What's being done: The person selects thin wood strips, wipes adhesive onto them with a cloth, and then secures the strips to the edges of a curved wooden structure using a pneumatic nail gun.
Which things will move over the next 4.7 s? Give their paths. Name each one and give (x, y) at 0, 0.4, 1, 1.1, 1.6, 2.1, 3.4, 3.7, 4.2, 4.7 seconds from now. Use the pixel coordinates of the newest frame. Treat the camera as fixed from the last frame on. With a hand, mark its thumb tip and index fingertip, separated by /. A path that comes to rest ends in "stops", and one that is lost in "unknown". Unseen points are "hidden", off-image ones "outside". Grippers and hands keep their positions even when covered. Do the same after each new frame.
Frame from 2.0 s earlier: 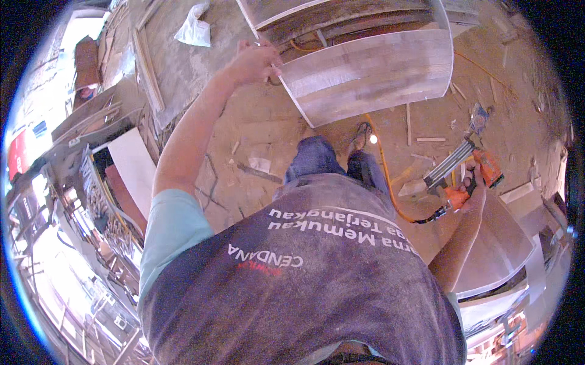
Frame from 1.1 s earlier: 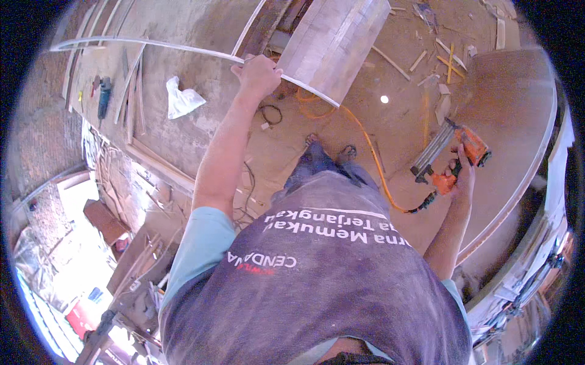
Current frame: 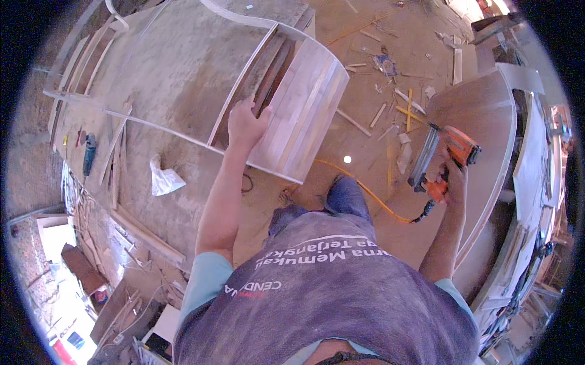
orange pneumatic nail gun: (443, 160) (427, 89) (395, 37) (387, 29) (311, 14) (298, 18) (295, 26) (294, 28) (294, 29) (287, 29)
left hand: (271, 111)/(254, 96) (296, 77)/(281, 68) (295, 79)/(287, 75) (297, 77)/(291, 73) (301, 78)/(296, 77) (304, 76)/(300, 76) (296, 87)/(287, 92) stops
right hand: (444, 153)/(445, 155) (426, 85)/(426, 85) (390, 34)/(392, 35) (380, 27)/(383, 29) (303, 17)/(313, 16) (293, 23)/(300, 20) (288, 31)/(297, 26) (287, 34)/(297, 28) (288, 35)/(296, 30) (279, 34)/(290, 32)

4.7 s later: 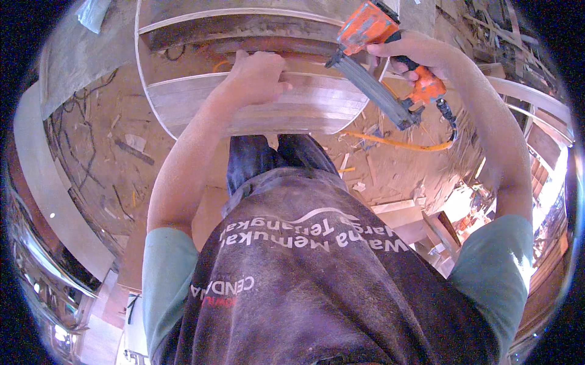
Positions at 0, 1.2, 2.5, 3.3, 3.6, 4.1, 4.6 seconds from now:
orange pneumatic nail gun: (384, 62) (359, 55) (326, 50) (306, 48) (297, 45) (289, 47) (283, 42)
left hand: (286, 86)/(275, 75) (260, 84)/(250, 72) (230, 85)/(221, 70) (212, 88)/(207, 75) (210, 85)/(209, 70) (196, 86)/(194, 83) (179, 75)/(180, 57)
right hand: (370, 52)/(379, 64) (341, 48)/(356, 57) (311, 39)/(329, 50) (289, 45)/(311, 50) (277, 37)/(299, 47) (270, 40)/(292, 50) (260, 34)/(284, 45)

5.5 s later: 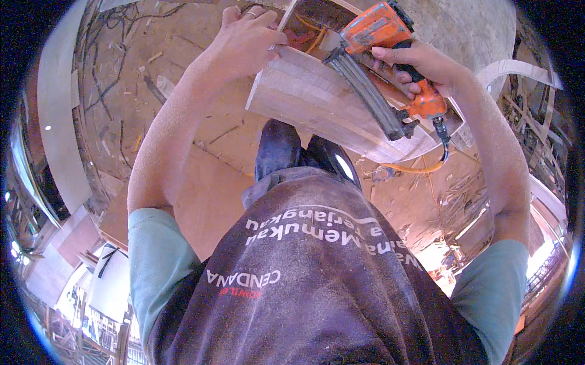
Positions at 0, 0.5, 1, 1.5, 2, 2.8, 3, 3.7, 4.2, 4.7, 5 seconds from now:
orange pneumatic nail gun: (385, 68) (393, 72) (413, 148) (356, 204) (278, 220) (216, 93) (228, 73) (236, 66) (238, 67) (228, 78) (303, 123)
left hand: (270, 57)/(277, 43) (270, 57)/(285, 45) (265, 45)/(283, 36) (267, 31)/(281, 19) (293, 48)/(295, 44) (226, 61)/(222, 57) (231, 52)/(231, 41) (243, 49)/(239, 37) (245, 48)/(241, 34) (240, 54)/(230, 51) (291, 0)/(279, 5)
right hand: (374, 51)/(381, 68) (386, 58)/(390, 71) (413, 145)/(414, 139) (363, 208)/(361, 201) (287, 224)/(287, 219) (184, 86)/(223, 83) (193, 64)/(230, 61) (204, 55)/(243, 57) (206, 53)/(243, 57) (196, 77)/(242, 68) (300, 107)/(315, 120)

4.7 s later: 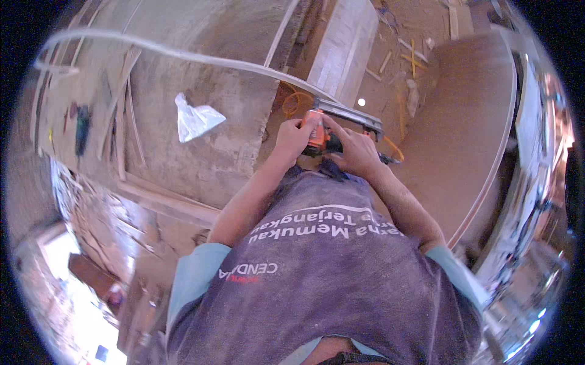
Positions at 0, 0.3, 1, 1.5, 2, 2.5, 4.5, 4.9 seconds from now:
orange pneumatic nail gun: (336, 128) (374, 68) (314, 47) (310, 49) (367, 36) (414, 122) (196, 171) (199, 167)
thin light wood strip: (118, 94) (118, 94) (118, 94) (118, 94) (118, 94) (118, 94) (118, 94) (114, 112)
left hand: (317, 118)/(311, 130) (274, 83)/(274, 94) (264, 66)/(263, 72) (265, 67)/(265, 73) (306, 68)/(298, 69) (319, 67)/(313, 62) (225, 269)/(218, 267) (222, 267)/(214, 267)
right hand: (332, 153)/(330, 115) (363, 69)/(369, 61) (302, 57)/(317, 46) (300, 58)/(312, 44) (357, 37)/(364, 33) (406, 115)/(411, 116) (194, 168)/(187, 160) (131, 74)/(125, 70)

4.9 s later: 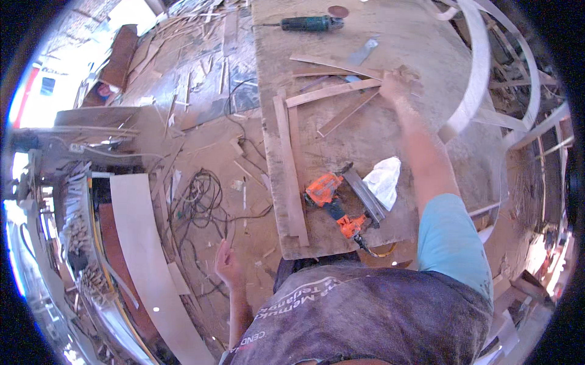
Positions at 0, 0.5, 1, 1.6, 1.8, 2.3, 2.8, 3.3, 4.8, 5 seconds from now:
white cloth-like adhesive bag: (384, 181) (384, 181) (384, 181) (392, 173) (418, 227) (355, 292) (379, 322) (395, 349) stops
thin light wood strip: (336, 66) (329, 142) (208, 213) (187, 221) (212, 221) (281, 230) (312, 260) (342, 273) (340, 283) (342, 283)
left hand: (230, 252)/(224, 243) (253, 214)/(253, 207) (190, 211)/(197, 206) (186, 235)/(190, 228) (213, 235)/(217, 234) (276, 254)/(277, 256) (323, 286)/(321, 286) (353, 302)/(348, 298) (347, 307)/(347, 300) (348, 308)/(348, 300)
right hand: (383, 81)/(384, 71) (341, 161)/(352, 147) (377, 169)/(394, 169) (403, 183)/(408, 177) (440, 237)/(436, 218) (389, 290)/(368, 280) (392, 325)/(389, 315) (406, 354)/(406, 348) (397, 351)/(397, 342) (397, 351)/(398, 341)

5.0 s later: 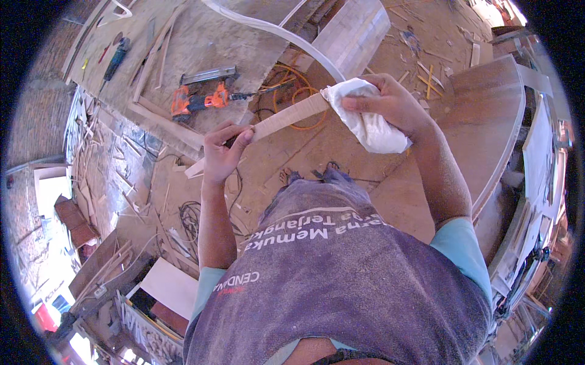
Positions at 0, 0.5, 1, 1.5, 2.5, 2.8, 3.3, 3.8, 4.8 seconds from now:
white cloth-like adhesive bag: (366, 116) (370, 121) (351, 103) (311, 68) (298, 107) (292, 123) (286, 141) (280, 152) (271, 167)
thin light wood strip: (256, 132) (257, 130) (247, 107) (249, 118) (254, 112) (252, 112) (242, 94) (223, 80) (192, 96)
left hand: (251, 133)/(250, 129) (254, 130)/(252, 127) (242, 112)/(243, 102) (247, 120)/(246, 104) (247, 114)/(249, 99) (245, 111)/(249, 95) (236, 101)/(239, 86) (214, 82)/(219, 69) (156, 67)/(168, 65)
right hand: (345, 105)/(341, 101) (348, 110)/(347, 103) (338, 79)/(334, 77) (296, 44)/(297, 40) (281, 90)/(285, 82) (275, 109)/(276, 100) (268, 131)/(270, 121) (263, 146)/(265, 134) (256, 167)/(257, 152)

